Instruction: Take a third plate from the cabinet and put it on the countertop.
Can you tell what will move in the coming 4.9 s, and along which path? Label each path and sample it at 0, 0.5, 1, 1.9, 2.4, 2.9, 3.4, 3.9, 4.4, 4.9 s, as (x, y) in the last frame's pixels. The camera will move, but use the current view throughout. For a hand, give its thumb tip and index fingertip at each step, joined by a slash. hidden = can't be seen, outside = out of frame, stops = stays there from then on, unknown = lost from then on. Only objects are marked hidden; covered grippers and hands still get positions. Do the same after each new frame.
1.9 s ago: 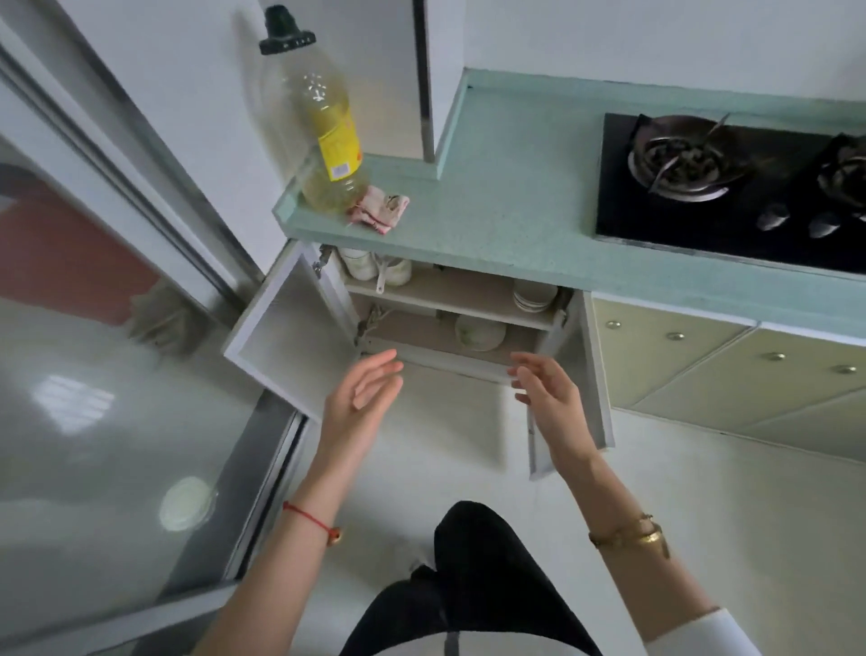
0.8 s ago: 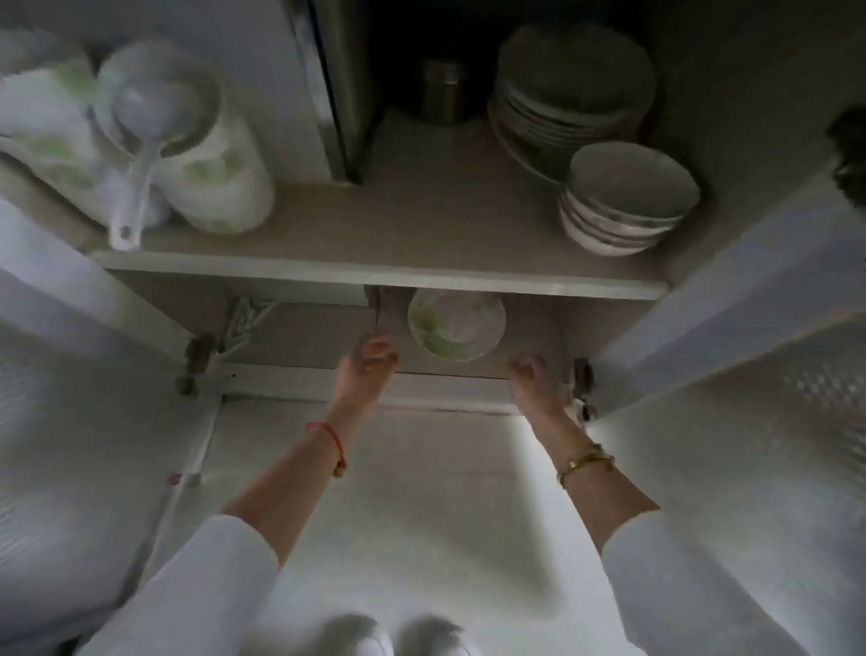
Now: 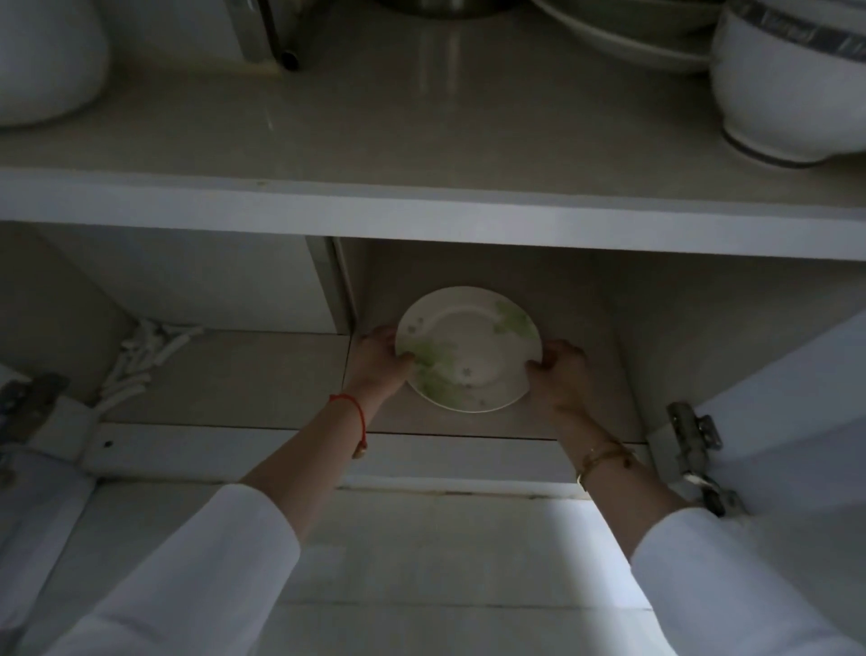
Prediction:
white plate with green floral pattern: (468, 349) (457, 368) (521, 532) hidden hidden hidden hidden hidden hidden hidden
left hand: (417, 365)/(411, 345) (379, 397)/(398, 381) (200, 622)/(236, 436) unknown
right hand: (534, 368)/(533, 356) (529, 373)/(541, 363) (801, 553)/(769, 478) unknown

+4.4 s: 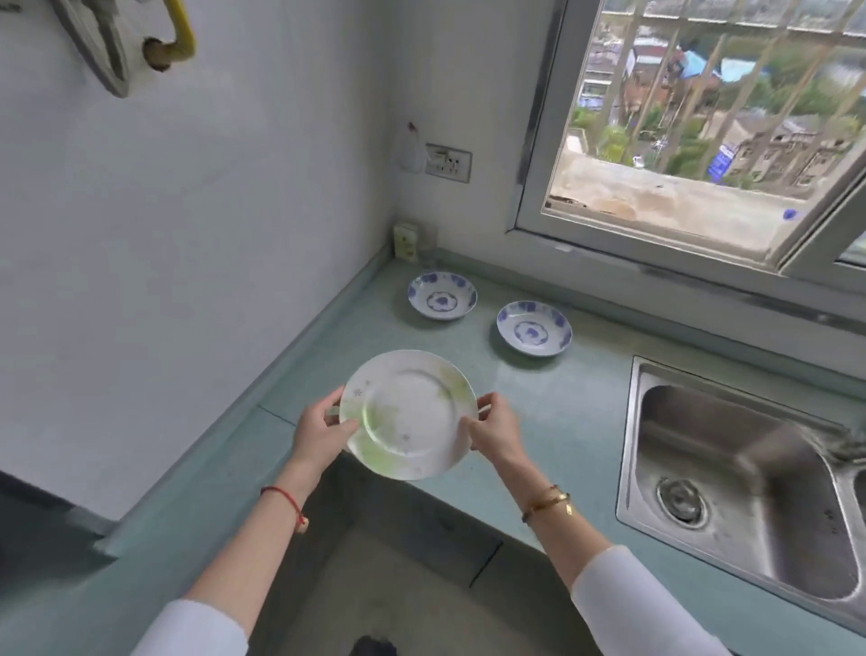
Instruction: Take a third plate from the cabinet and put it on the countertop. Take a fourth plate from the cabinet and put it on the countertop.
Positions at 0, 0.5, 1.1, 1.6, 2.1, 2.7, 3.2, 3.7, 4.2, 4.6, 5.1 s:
white plate with green floral pattern: (409, 414) (390, 366) stops
left hand: (353, 429)/(350, 390) (349, 377)/(351, 353) (345, 374)/(347, 352) (303, 374)/(292, 352) outside unknown
right hand: (468, 421)/(474, 412) (432, 377)/(436, 368) (427, 375)/(433, 370) (405, 336)/(399, 333) (268, 557)/(251, 554) unknown

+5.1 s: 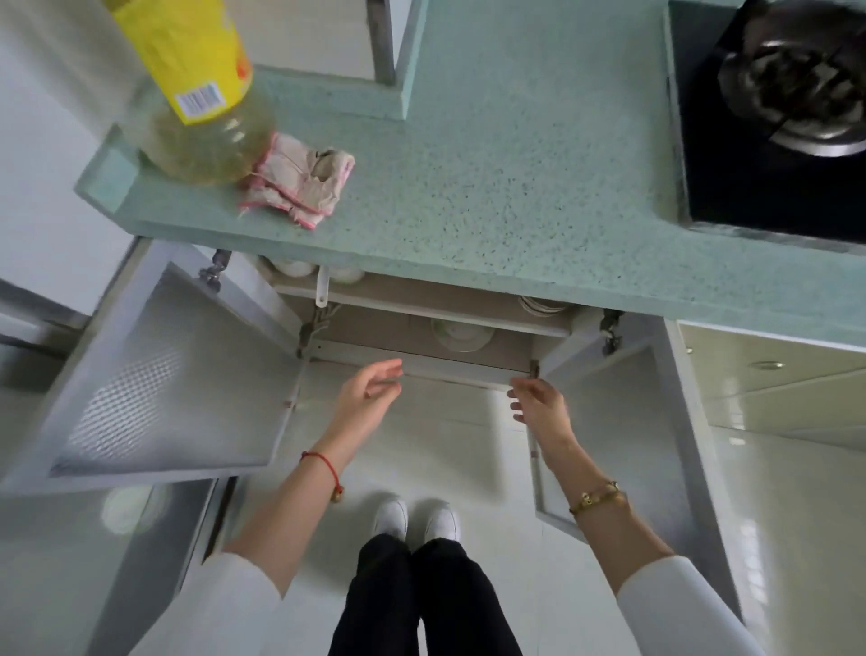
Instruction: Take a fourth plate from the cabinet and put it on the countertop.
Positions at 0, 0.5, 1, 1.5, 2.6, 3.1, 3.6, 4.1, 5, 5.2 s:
white plate with green floral pattern: (464, 334) (464, 334) (462, 326) (455, 342) (736, 435) hidden hidden hidden hidden outside
left hand: (398, 389)/(404, 364) (425, 352)/(417, 335) (440, 335)/(438, 325) (430, 355)/(436, 334) (572, 427)/(602, 306) unknown
right hand: (516, 388)/(508, 384) (487, 361)/(485, 357) (486, 335)/(492, 329) (482, 356)/(490, 344) (800, 521)/(841, 489) unknown

